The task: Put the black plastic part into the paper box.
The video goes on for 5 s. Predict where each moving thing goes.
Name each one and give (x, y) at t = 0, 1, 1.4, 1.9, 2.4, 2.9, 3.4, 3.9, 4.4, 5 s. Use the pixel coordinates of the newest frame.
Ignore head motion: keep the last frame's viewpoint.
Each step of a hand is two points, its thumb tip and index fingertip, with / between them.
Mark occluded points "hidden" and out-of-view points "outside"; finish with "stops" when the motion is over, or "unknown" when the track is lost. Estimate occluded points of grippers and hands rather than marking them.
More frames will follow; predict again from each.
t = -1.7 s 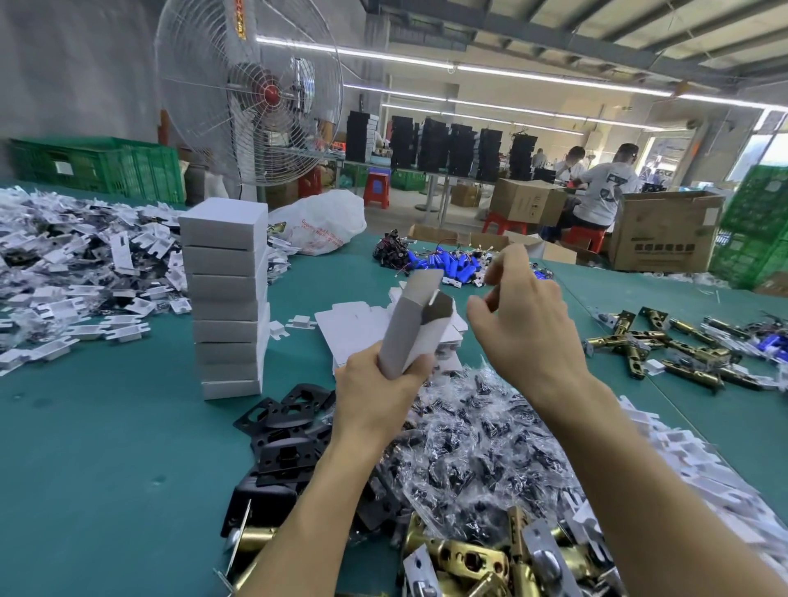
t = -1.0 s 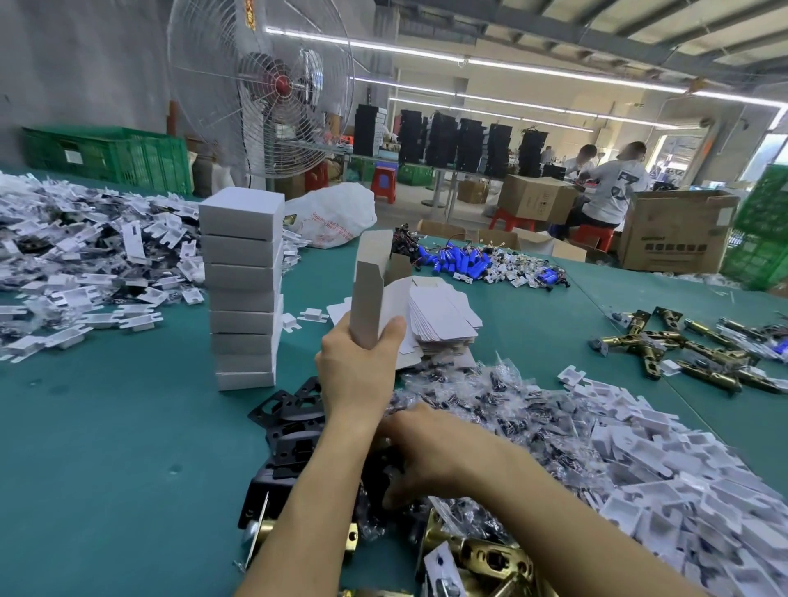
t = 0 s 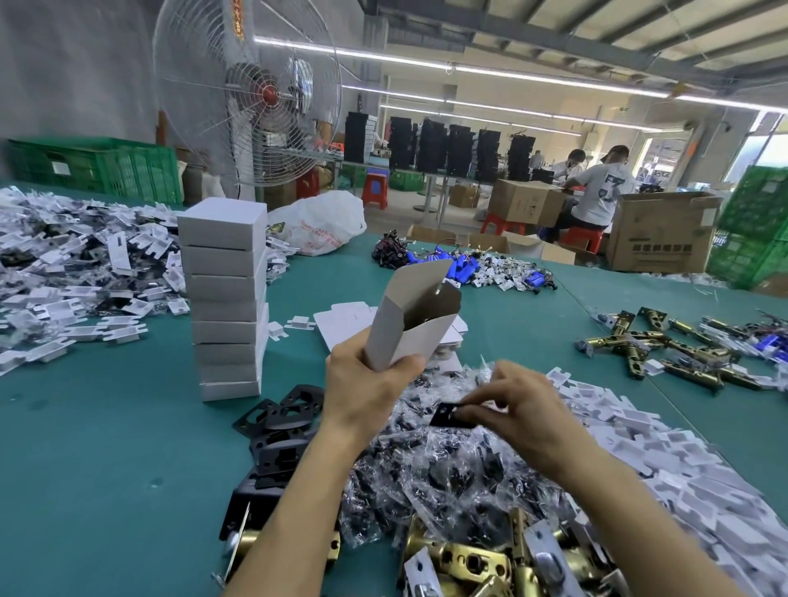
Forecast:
white paper box: (412, 325) (429, 358) (434, 364) (413, 341) (424, 353) (442, 372) (444, 378) (445, 381) (446, 378) (452, 380)
black plastic plate: (452, 416) (440, 331) (444, 337) hidden hidden hidden hidden hidden hidden hidden
small clear bag of screws: hidden hidden hidden hidden (484, 379) (457, 322) (449, 331) (446, 342) hidden hidden
left hand: (426, 353)/(420, 347) (442, 385)/(437, 374) (445, 391)/(441, 377) (437, 362)/(420, 350) (440, 360)/(434, 356) (456, 389)/(452, 380) (461, 396)/(461, 384) (462, 399)/(460, 386) (463, 395)/(458, 385) (468, 385)/(472, 378)
right hand: (456, 412)/(455, 403) (441, 322)/(422, 319) (449, 329)/(432, 329) (485, 363)/(476, 354) (492, 375)/(488, 368) (477, 316)/(464, 307) (457, 333)/(455, 317) (451, 337)/(441, 334) (448, 359)/(450, 365) (459, 362)/(449, 329)

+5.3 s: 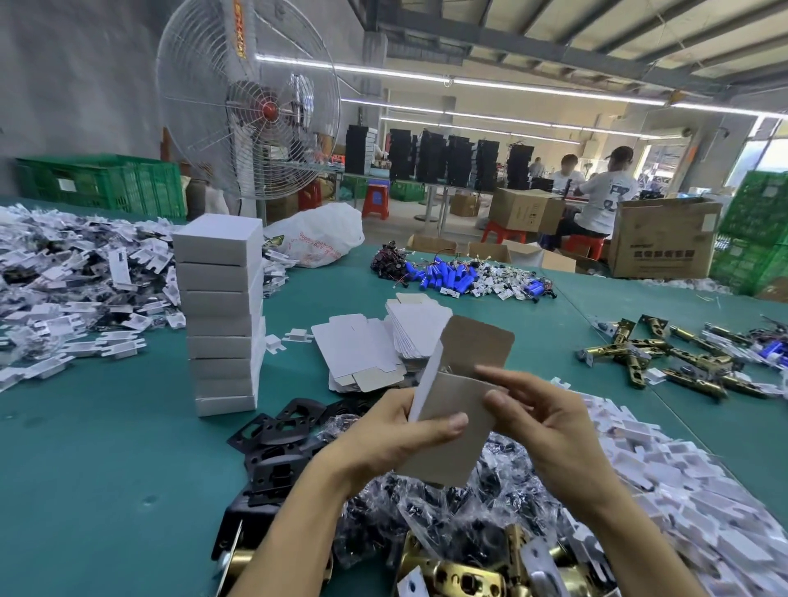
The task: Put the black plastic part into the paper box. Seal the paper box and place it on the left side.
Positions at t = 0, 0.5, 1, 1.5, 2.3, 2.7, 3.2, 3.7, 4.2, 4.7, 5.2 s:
white paper box: (453, 416) (464, 439) (465, 446) (471, 447) (471, 451) (468, 450) (465, 454) (486, 395) (451, 389) (363, 331) (305, 358)
left hand: (471, 419)/(473, 410) (459, 410)/(455, 381) (460, 405)/(459, 410) (464, 403)/(430, 385) (465, 407)/(463, 383) (462, 418)/(471, 382) (468, 420)/(475, 397) (463, 395)/(452, 395) (398, 341)/(401, 371) (353, 330)/(333, 349) (308, 350)/(303, 359)
right hand: (488, 404)/(474, 374) (488, 418)/(471, 407) (503, 395)/(510, 364) (492, 414)/(487, 392) (498, 424)/(488, 403) (505, 413)/(498, 404) (489, 434)/(481, 412) (519, 385)/(523, 359) (477, 397)/(476, 373) (494, 403)/(486, 365) (496, 404)/(475, 378)

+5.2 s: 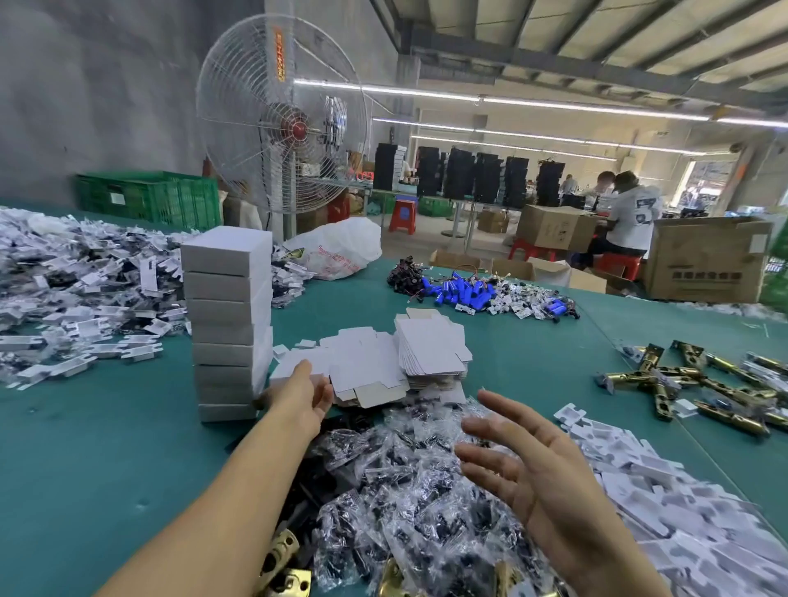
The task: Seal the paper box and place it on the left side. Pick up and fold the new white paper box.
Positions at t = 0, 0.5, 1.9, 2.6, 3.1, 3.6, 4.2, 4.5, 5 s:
white paper box: (300, 369) (287, 381) stops
white paper box (folding blank): (362, 361) (362, 361) (465, 394) (396, 395) (402, 399) (405, 397) (416, 400) stops
left hand: (311, 362)/(307, 371) (316, 383)/(300, 382) (516, 453)/(481, 450) (435, 372)/(372, 348) (441, 379)/(381, 352) (446, 384)/(403, 365) (449, 375)/(418, 371) (449, 367)/(435, 379) (442, 368)/(422, 380)
right hand: (486, 429)/(469, 399) (486, 427)/(468, 405) (500, 455)/(480, 434) (451, 457)/(416, 388) (453, 436)/(429, 373) (443, 457)/(422, 371) (447, 457)/(414, 386) (446, 451)/(425, 384) (489, 467)/(446, 389)

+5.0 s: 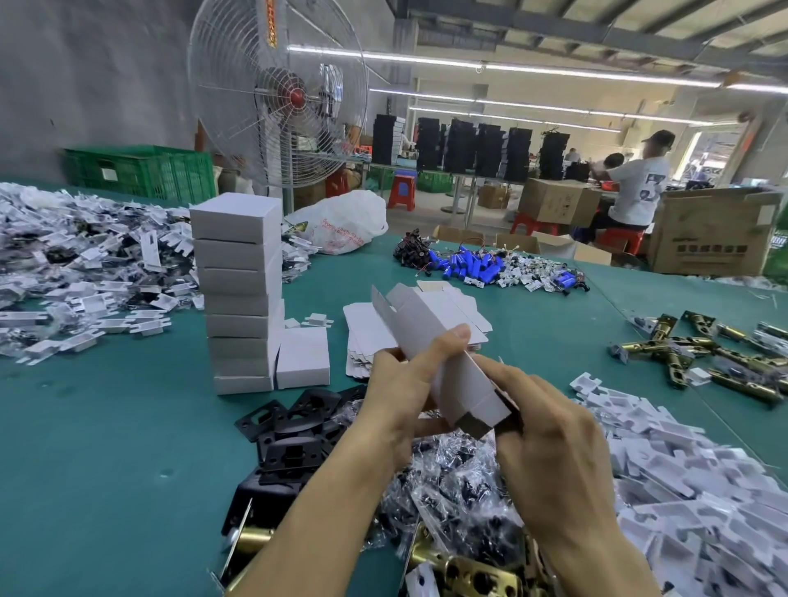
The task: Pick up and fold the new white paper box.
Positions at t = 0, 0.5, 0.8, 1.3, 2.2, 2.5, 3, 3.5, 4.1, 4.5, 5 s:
white paper box (folding blank): (443, 362) (454, 395) (479, 402) (499, 408) (475, 430) (481, 430) (494, 389) (487, 384) (494, 387) (483, 371) (481, 375)
left hand: (473, 332)/(444, 349) (465, 351)/(478, 348) (479, 350)/(475, 337) (503, 368)/(487, 305) (500, 350)/(471, 382) (500, 351)/(484, 384) (534, 443)/(483, 314) (516, 422)/(481, 319) (515, 426)/(489, 322) (525, 411)/(467, 287) (524, 403)/(483, 328)
right hand: (517, 433)/(473, 356) (497, 371)/(508, 320) (503, 376)/(483, 339) (545, 380)/(544, 316) (519, 401)/(516, 388) (533, 383)/(545, 316) (525, 368)/(539, 341) (510, 371)/(498, 352) (521, 369)/(519, 360) (512, 381)/(496, 346) (500, 391)/(484, 341)

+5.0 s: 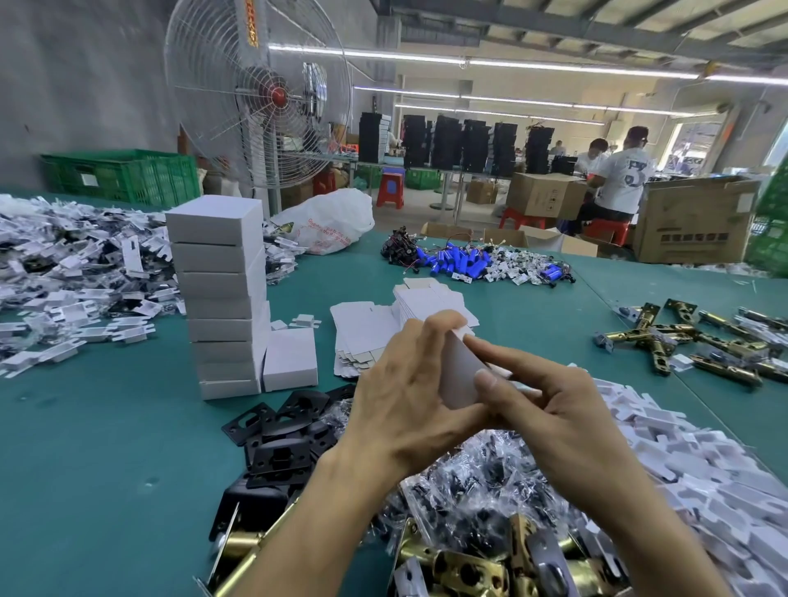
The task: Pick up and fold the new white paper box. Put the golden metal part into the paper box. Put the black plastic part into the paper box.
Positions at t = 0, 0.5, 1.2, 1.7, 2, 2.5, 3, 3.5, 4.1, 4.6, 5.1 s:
white paper box (folding blank): (463, 369) (470, 323) (347, 306) (387, 295) (386, 302) (447, 419) (472, 428) (468, 439) (444, 377) (421, 331) (421, 323)
golden metal latch: (456, 571) (456, 571) (421, 561) (405, 530) (454, 448) (589, 344) (567, 358) (531, 394) hidden hidden hidden
left hand: (505, 395)/(464, 323) (425, 293)/(451, 345) (404, 302)/(334, 282) (430, 335)/(363, 281) (427, 337)/(375, 300) (471, 427)/(488, 424) (478, 440)/(504, 430) (488, 481)/(528, 423) (452, 420)/(500, 376) (444, 362)/(449, 321) (450, 350)/(443, 332)
right hand: (480, 385)/(464, 335) (495, 370)/(520, 302) (414, 548)/(416, 527) (408, 527)/(416, 504) (454, 443)/(468, 420) (634, 321)/(629, 299) (586, 344)/(576, 310) (521, 394)/(495, 364) (604, 337)/(587, 332) (628, 467)/(618, 444) (626, 432)/(601, 419)

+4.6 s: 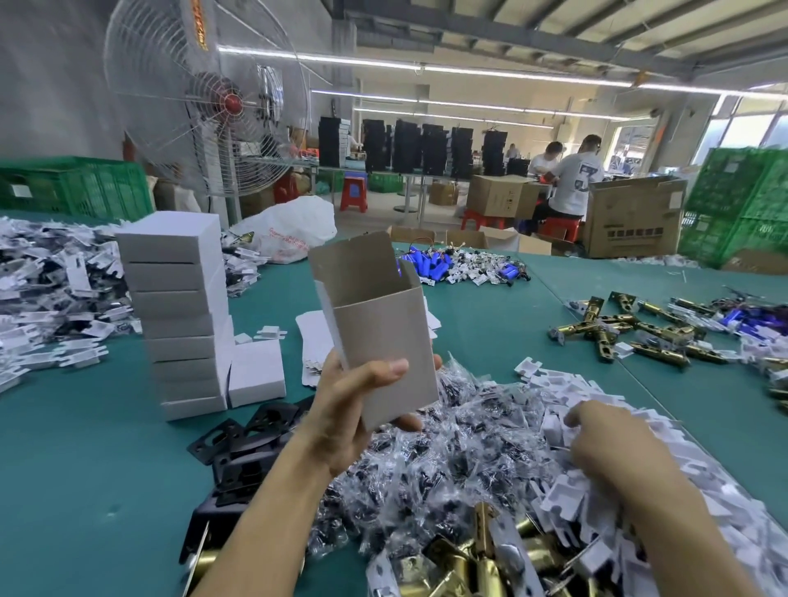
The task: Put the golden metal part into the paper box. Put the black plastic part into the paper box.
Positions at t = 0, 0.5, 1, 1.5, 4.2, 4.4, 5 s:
white paper box (folding blank): (382, 338) (382, 331) (417, 343) (415, 333) hidden (379, 328) (412, 350)
small white plastic part: hidden hidden (478, 309) (457, 286) hidden hidden hidden
black plastic plate: hidden hidden hidden hidden (314, 340) (429, 317) (431, 323)
left hand: (404, 367)/(409, 327) (409, 355)/(403, 338) (436, 386)/(429, 365) (430, 376)/(419, 376) unknown
right hand: (577, 448)/(569, 429) (574, 417)/(552, 407) (478, 301)/(482, 264) (465, 286)/(475, 293) (310, 370)/(301, 335) (447, 325)/(430, 323) (445, 323)/(411, 290)

